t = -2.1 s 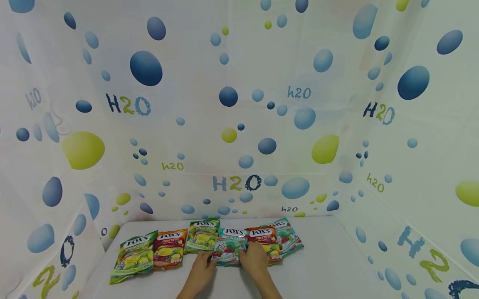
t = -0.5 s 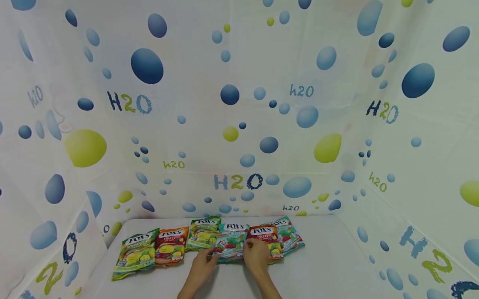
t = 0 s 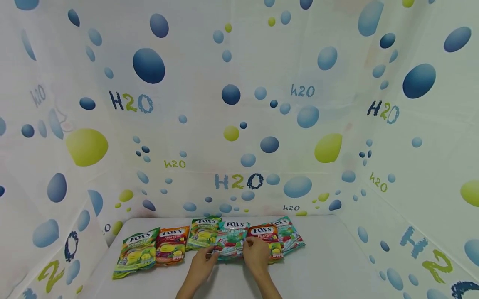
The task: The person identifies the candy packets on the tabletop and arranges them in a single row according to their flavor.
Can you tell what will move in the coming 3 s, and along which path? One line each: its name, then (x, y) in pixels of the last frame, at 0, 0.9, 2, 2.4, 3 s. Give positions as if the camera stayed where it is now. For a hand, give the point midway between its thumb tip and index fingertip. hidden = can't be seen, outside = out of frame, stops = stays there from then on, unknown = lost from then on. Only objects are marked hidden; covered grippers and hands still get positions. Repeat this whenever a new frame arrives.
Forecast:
teal Fox's mint candy packet: (231, 240) (228, 240) (220, 243) (216, 244) (209, 249)
left hand: (210, 249) (205, 249) (197, 253) (193, 255) (187, 262)
right hand: (238, 240) (235, 241) (228, 244) (224, 245) (218, 250)

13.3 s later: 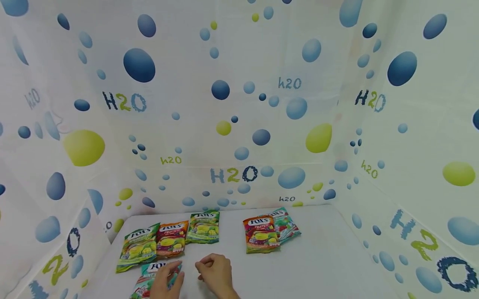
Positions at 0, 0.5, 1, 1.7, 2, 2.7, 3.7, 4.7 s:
left hand: (177, 268) (183, 265) (194, 263) (208, 261) (212, 260) (220, 258) (232, 258) (242, 256)
right hand: (192, 264) (198, 263) (209, 257) (225, 250) (231, 248) (242, 243) (258, 239) (272, 238)

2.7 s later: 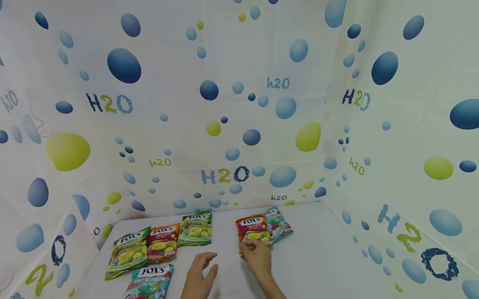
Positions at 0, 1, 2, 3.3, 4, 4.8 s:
left hand: (213, 260) (225, 259) (235, 257) (256, 256) (263, 253) (268, 250)
right hand: (235, 244) (251, 239) (264, 237) (278, 234) (283, 230) (284, 225)

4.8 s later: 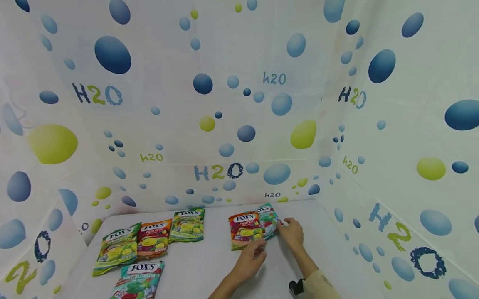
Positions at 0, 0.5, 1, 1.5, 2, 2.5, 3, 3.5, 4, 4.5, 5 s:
red Fox's fruits candy packet: (245, 230) (245, 230) (245, 230) (243, 230) (238, 231) (235, 231) stops
left hand: (260, 247) (265, 239) (265, 236) (264, 235) (260, 235) (257, 236) (256, 229) (256, 228) (256, 226) (255, 223) (249, 220)
right hand: (277, 222) (276, 222) (274, 221) (273, 220) (272, 220) (272, 220) (272, 222) (274, 222) (275, 220) (273, 216) (269, 215)

